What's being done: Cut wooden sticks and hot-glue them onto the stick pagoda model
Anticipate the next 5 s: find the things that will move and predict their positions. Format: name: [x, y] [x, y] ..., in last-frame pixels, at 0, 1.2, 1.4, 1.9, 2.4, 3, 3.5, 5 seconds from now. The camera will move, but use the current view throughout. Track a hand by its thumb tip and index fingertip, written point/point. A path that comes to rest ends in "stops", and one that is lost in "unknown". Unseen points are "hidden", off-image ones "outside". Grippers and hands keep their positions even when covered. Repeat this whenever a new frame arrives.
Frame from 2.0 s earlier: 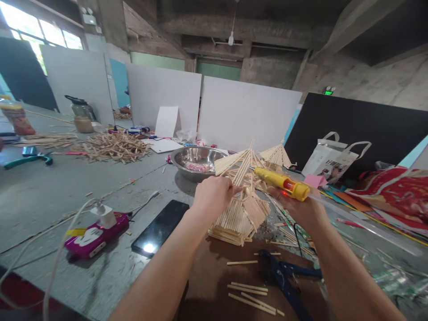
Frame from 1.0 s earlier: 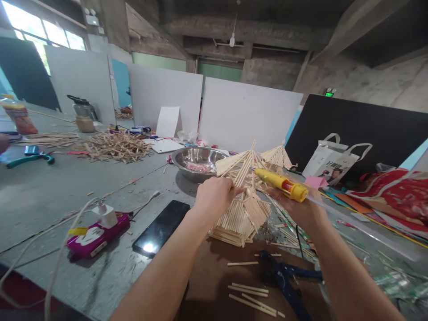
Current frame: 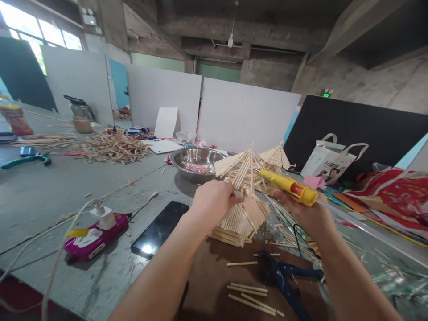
yellow hot glue gun: [290, 186] [381, 218] [383, 218] [414, 219] outside outside [364, 211] [382, 221]
short wooden stick: hidden hidden hidden hidden hidden [307, 235] [324, 224] [320, 223]
left hand: [242, 198]/[228, 203] [261, 266]/[261, 267] [262, 270]/[261, 273] [289, 263]/[286, 264] [290, 235]/[292, 233] [306, 240]/[304, 242] [328, 241]/[317, 243] [319, 232]/[313, 239]
right hand: [279, 195]/[283, 194] [360, 218]/[359, 220] [362, 217]/[361, 220] [391, 216]/[386, 216] [408, 218]/[405, 221] [403, 216]/[399, 216] [342, 216]/[343, 209] [344, 220]/[352, 208]

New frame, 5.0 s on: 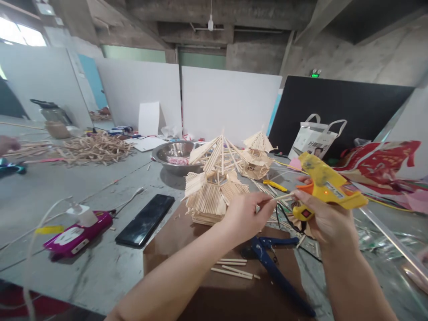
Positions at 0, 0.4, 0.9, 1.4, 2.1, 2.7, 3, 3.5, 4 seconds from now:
yellow hot glue gun: [328, 187] [327, 188] [319, 189] [302, 194] [288, 200] [326, 195] [331, 194] [327, 195] [322, 194]
short wooden stick: [280, 197] [261, 176] [274, 205] [271, 197] [267, 199] [289, 197] [271, 177] [218, 167] [217, 166]
left hand: [276, 204]/[275, 212] [250, 188]/[246, 204] [260, 208]/[255, 213] [271, 196]/[267, 202] [267, 203]/[262, 208] [282, 217]/[281, 222] [258, 194]/[256, 203] [216, 181]/[215, 191] [217, 179]/[215, 187]
right hand: [298, 192]/[307, 180] [297, 192]/[306, 181] [292, 194]/[298, 185] [277, 202]/[279, 197] [272, 207]/[273, 194] [292, 195]/[303, 188] [297, 193]/[310, 184] [297, 193]/[307, 187] [293, 194]/[304, 187]

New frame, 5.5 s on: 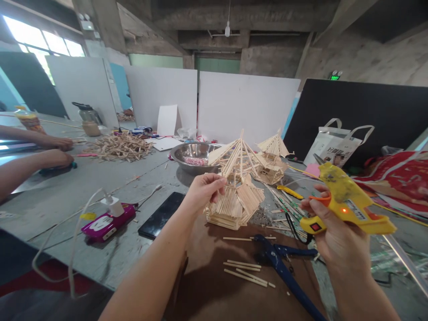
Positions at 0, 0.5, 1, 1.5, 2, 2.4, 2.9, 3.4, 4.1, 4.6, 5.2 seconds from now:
yellow hot glue gun: [348, 203] [347, 202] [348, 202] [365, 200] [373, 197] [367, 196] [374, 198] [372, 196] [376, 200] stops
short wooden stick: [229, 167] [227, 162] [228, 161] [259, 237] [242, 247] [241, 244] stops
thin wooden stick: [237, 239] [237, 239] [237, 239] [237, 239] [237, 239] [237, 239] [237, 239] [237, 239] [235, 235] [220, 161] [229, 156]
thin wooden stick: [244, 264] [244, 264] [244, 264] [244, 264] [244, 264] [244, 264] [249, 256] [250, 252] [238, 246] stops
left hand: [227, 180]/[225, 186] [221, 175]/[222, 181] [223, 173]/[224, 179] [236, 239]/[236, 246] [230, 252]/[227, 252] [240, 261]/[237, 261] [239, 256]/[237, 257] [234, 240]/[232, 242] [237, 245]/[235, 248] [210, 179]/[209, 179] [223, 169]/[222, 167]
right hand: [315, 202]/[325, 197] [315, 202]/[324, 195] [315, 201]/[325, 196] [329, 201]/[337, 196] [334, 201]/[346, 197] [331, 200]/[342, 194] [335, 201]/[346, 196] stops

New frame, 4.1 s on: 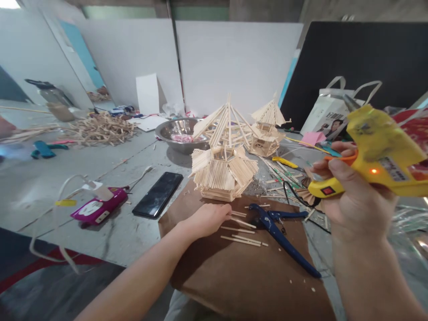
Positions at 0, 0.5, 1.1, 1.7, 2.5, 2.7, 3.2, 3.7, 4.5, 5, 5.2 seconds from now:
yellow hot glue gun: [379, 157] [374, 160] [376, 159] [374, 159] [361, 162] [362, 163] [362, 160] [361, 160] [357, 160] [384, 155] [385, 154]
thin wooden stick: [229, 207] [206, 135] [215, 129] [217, 128] [219, 130] [220, 130] [218, 130] [219, 130] [217, 130] [243, 213] [236, 226]
left hand: [229, 216]/[228, 219] [191, 154]/[191, 154] [207, 141]/[207, 140] [208, 141]/[208, 138] [207, 140]/[210, 137] [207, 140]/[210, 138] [207, 142]/[210, 138] [207, 143]/[211, 139] [205, 142]/[209, 139] [222, 213]/[229, 212] [225, 221]/[231, 223]
right hand: [334, 165]/[345, 159] [330, 165]/[342, 159] [332, 165]/[345, 159] [331, 167]/[344, 157] [323, 168]/[331, 158] [323, 167]/[333, 157] [321, 166]/[335, 152] [322, 168]/[336, 156] [319, 168]/[330, 160] [338, 164]/[350, 159] [340, 164]/[352, 158]

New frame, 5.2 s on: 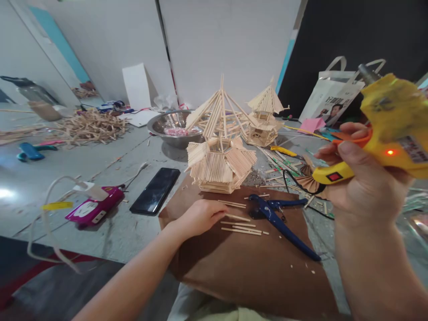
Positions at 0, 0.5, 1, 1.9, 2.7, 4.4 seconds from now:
yellow hot glue gun: [395, 134] [374, 131] [366, 132] [377, 140] [377, 140] [330, 158]
thin wooden stick: [232, 206] [232, 206] [233, 206] [202, 135] [210, 122] [245, 138]
left hand: [224, 214]/[230, 215] [219, 204]/[223, 204] [220, 205]/[222, 205] [190, 158]/[191, 165] [204, 130]/[205, 136] [231, 156]/[232, 158]
right hand: [343, 149]/[357, 141] [343, 149]/[356, 134] [339, 150]/[351, 138] [332, 152]/[347, 144] [332, 150]/[343, 139] [305, 164]/[300, 159]

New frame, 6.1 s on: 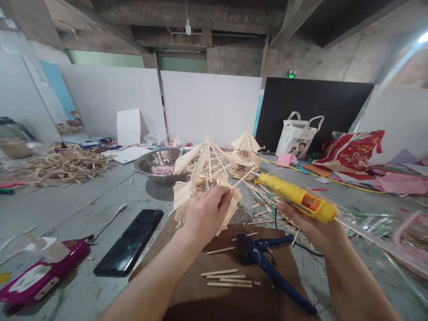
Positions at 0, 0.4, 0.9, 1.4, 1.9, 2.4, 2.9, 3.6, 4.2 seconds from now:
yellow hot glue gun: hidden [289, 203] [284, 206] [317, 200] [220, 163] [213, 164] [215, 163] [240, 185] [240, 188]
thin wooden stick: [242, 178] [242, 178] [242, 178] [205, 162] [175, 154] [179, 158] [178, 159] [188, 161] [188, 163]
left hand: [229, 195]/[229, 196] [228, 194]/[228, 195] [228, 195]/[227, 195] [198, 180]/[200, 179] [163, 171]/[171, 174] [167, 171]/[172, 178] [166, 170]/[170, 182] [185, 169]/[192, 182] [185, 171]/[193, 183]

